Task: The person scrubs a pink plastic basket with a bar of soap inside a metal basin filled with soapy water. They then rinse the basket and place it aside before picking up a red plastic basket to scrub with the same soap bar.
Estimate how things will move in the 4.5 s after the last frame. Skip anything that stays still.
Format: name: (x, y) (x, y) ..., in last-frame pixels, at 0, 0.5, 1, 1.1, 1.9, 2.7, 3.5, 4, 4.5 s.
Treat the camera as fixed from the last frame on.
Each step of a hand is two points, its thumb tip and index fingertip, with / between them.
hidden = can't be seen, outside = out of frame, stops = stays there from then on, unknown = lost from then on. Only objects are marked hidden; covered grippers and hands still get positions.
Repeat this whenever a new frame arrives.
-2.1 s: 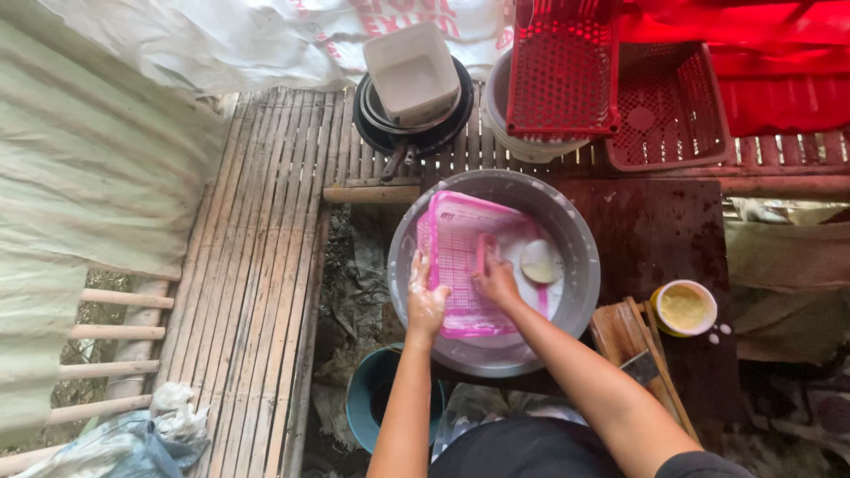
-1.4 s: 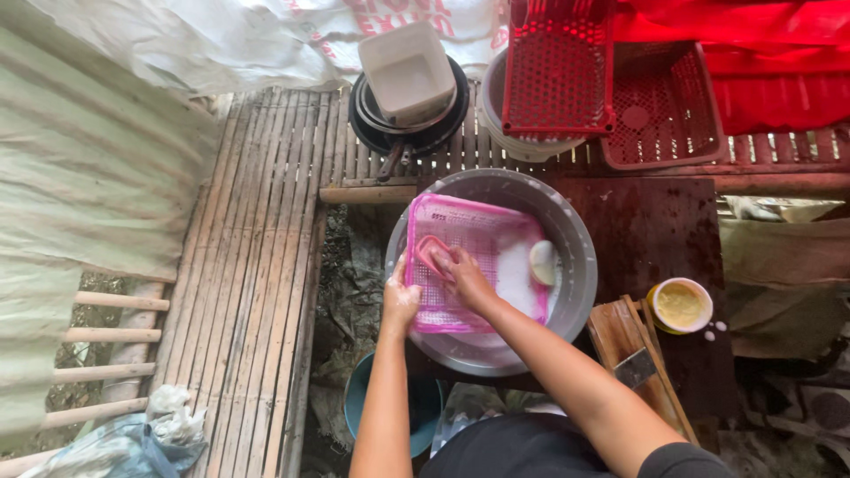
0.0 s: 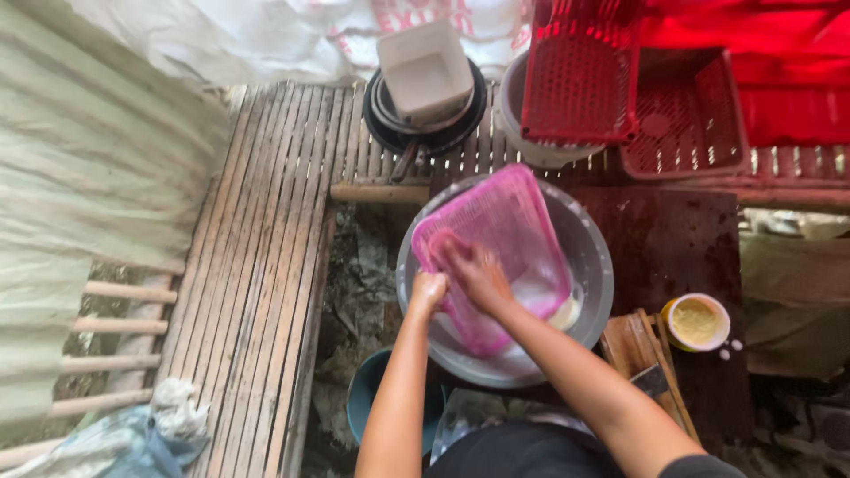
pink plastic basket: (494, 255) (492, 259) (499, 262) (496, 262) (470, 257) (467, 251) (464, 253) (490, 252) (485, 253)
pink scrub brush: (449, 250) (480, 227) (451, 238) (446, 238) (535, 232) (494, 273) (474, 293) (463, 310) (481, 317)
left hand: (450, 282)/(451, 287) (439, 274)/(444, 275) (445, 276)/(447, 278) (442, 275)/(444, 279) (433, 266)/(428, 242) (435, 288)/(448, 250) (440, 323)/(427, 313) (454, 231)/(448, 221) (482, 202)/(483, 200)
right hand: (458, 269)/(446, 244) (479, 248)/(478, 227) (453, 259)/(451, 226) (460, 262)/(446, 235) (517, 253)/(552, 223) (502, 291)/(487, 276) (483, 312)/(477, 296) (461, 323)/(457, 296) (488, 331)/(483, 320)

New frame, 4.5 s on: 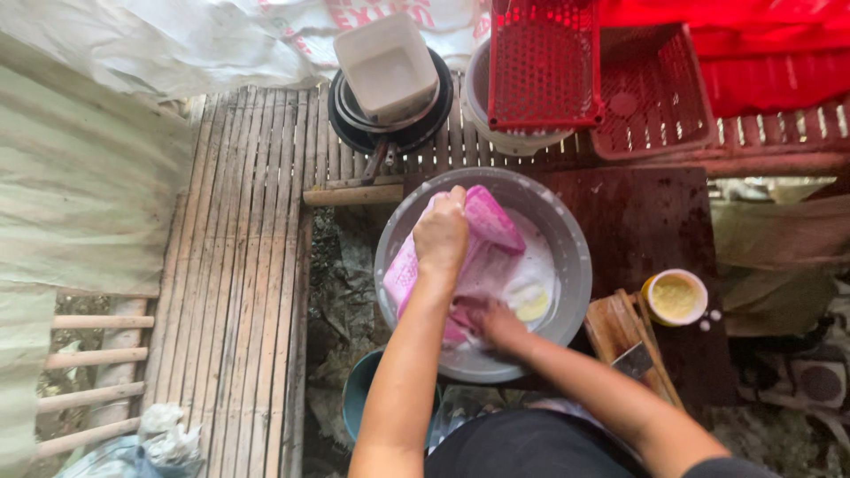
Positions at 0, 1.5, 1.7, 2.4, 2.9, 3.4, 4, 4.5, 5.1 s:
pink plastic basket: (462, 252) (470, 218) (472, 220) (472, 236) (462, 246) (454, 248) stops
pink scrub brush: (467, 313) hidden (477, 271) (454, 292) (490, 244) (493, 251) (464, 282) (471, 277) (503, 228)
left hand: (455, 201)/(456, 198) (422, 245)/(405, 211) (427, 244)/(407, 210) (431, 284)/(422, 271) (421, 285)/(421, 277) (424, 277)/(426, 261) stops
right hand: (475, 327)/(470, 317) (489, 279)/(491, 263) (492, 287)/(490, 271) (457, 313)/(453, 287) (500, 266)/(490, 246) (499, 268)/(499, 251) (483, 295)/(476, 277) (489, 292)/(482, 277) (509, 258)/(503, 240)

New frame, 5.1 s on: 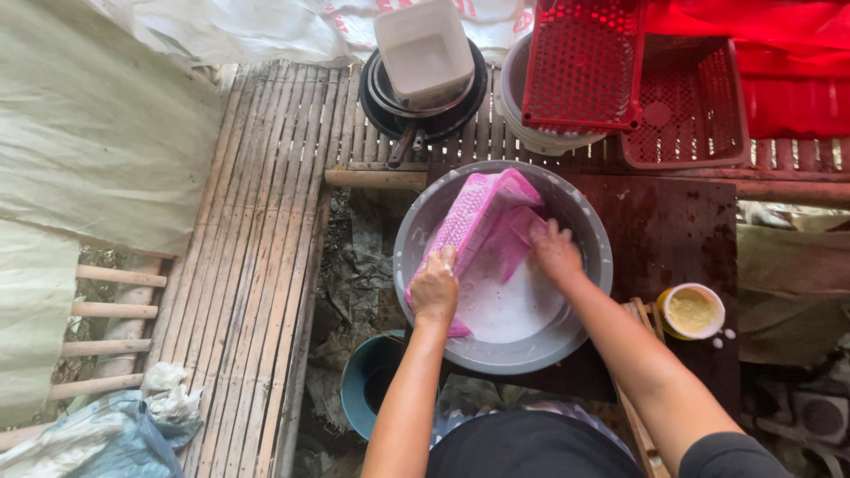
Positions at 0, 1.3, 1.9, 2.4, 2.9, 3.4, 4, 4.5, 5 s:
pink scrub brush: (529, 226) (495, 270) (503, 270) (509, 259) (469, 204) (508, 157) (506, 173) (515, 253) (471, 237)
left hand: (446, 263)/(449, 251) (452, 250)/(454, 231) (449, 245)/(465, 197) (446, 246)/(462, 204) (442, 244)/(446, 203) (442, 250)/(452, 208) (445, 258)/(450, 216) (452, 239)/(441, 221) (442, 229)/(440, 228)
right hand: (531, 256)/(528, 237) (499, 291)/(500, 264) (504, 276)/(511, 272) (506, 285)/(513, 260) (466, 243)/(464, 202) (489, 179)/(506, 150) (485, 194)/(509, 162) (503, 270)/(523, 244) (458, 269)/(477, 229)

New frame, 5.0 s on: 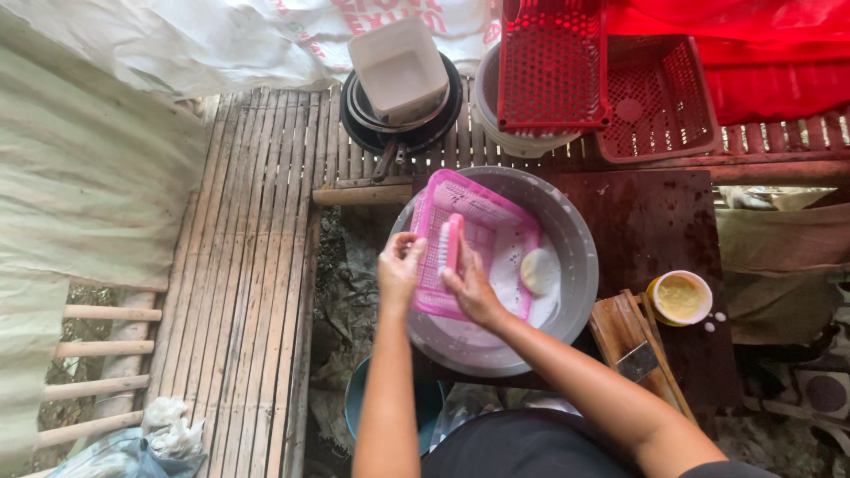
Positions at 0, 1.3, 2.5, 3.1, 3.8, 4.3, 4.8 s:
pink plastic basket: (475, 247) (485, 260) (470, 218) (489, 241) (485, 253) (482, 261) (488, 268)
pink scrub brush: (452, 244) (497, 195) (548, 162) (503, 163) (456, 211) (476, 192) (502, 169)
left hand: (422, 239)/(421, 238) (454, 236)/(438, 220) (420, 281)/(379, 259) (459, 200)/(466, 176) (445, 228)/(436, 211) (435, 245)/(435, 220) (452, 259)/(461, 211)
right hand: (441, 277)/(457, 236) (474, 212)/(508, 186) (548, 187)/(555, 132) (520, 186)/(509, 128) (447, 229)/(466, 190) (464, 214)/(488, 180) (494, 180)/(514, 145)

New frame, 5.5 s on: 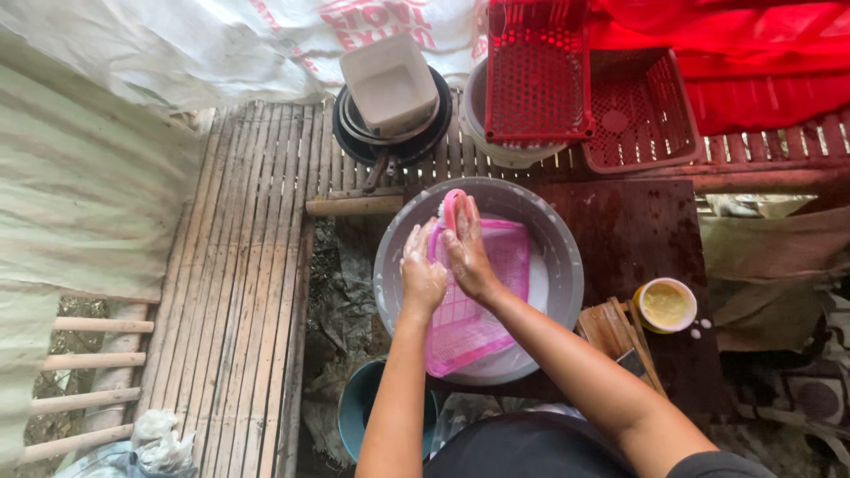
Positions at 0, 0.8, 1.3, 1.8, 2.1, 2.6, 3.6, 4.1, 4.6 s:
pink plastic basket: (475, 292) (467, 285) (468, 281) (461, 282) (461, 278) (460, 278) (462, 280) stops
pink scrub brush: (453, 212) (439, 278) (471, 264) (466, 269) (425, 292) (415, 300) (465, 264) (491, 253) (494, 248)
left hand: (434, 260)/(434, 221) (418, 264)/(407, 230) (406, 288)/(393, 258) (392, 290)/(381, 259) (391, 289)/(379, 259) (389, 290)/(376, 260) (392, 291)/(381, 261) (390, 294)/(378, 265) (418, 340)/(417, 342)
right hand: (452, 233)/(463, 198) (436, 298)/(445, 267) (463, 278)/(481, 249) (458, 287)/(473, 256) (433, 303)/(441, 273) (425, 300)/(425, 280) (457, 280)/(471, 253) (485, 272)/(494, 243) (490, 257)/(501, 231)

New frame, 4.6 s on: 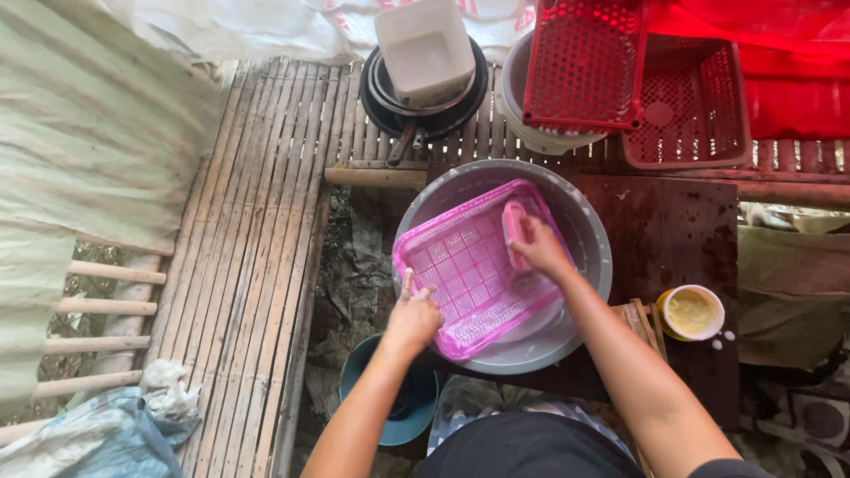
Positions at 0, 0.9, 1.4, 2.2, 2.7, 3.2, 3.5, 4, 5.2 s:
pink plastic basket: (481, 268) (453, 263) (469, 264) stops
pink scrub brush: (515, 232) (541, 259) (444, 240) (450, 235) (502, 233) (532, 214) (526, 206) (525, 204) (435, 245)
left hand: (433, 320)/(430, 321) (370, 252)/(375, 254) (387, 254)/(396, 264) stops
right hand: (510, 241)/(524, 216) (531, 268)/(558, 253) (443, 266)/(434, 238) (445, 260)/(449, 234) (498, 257)/(499, 230) (520, 227)/(526, 214) (513, 217)/(520, 204) (510, 216)/(518, 202) (442, 275)/(436, 247)

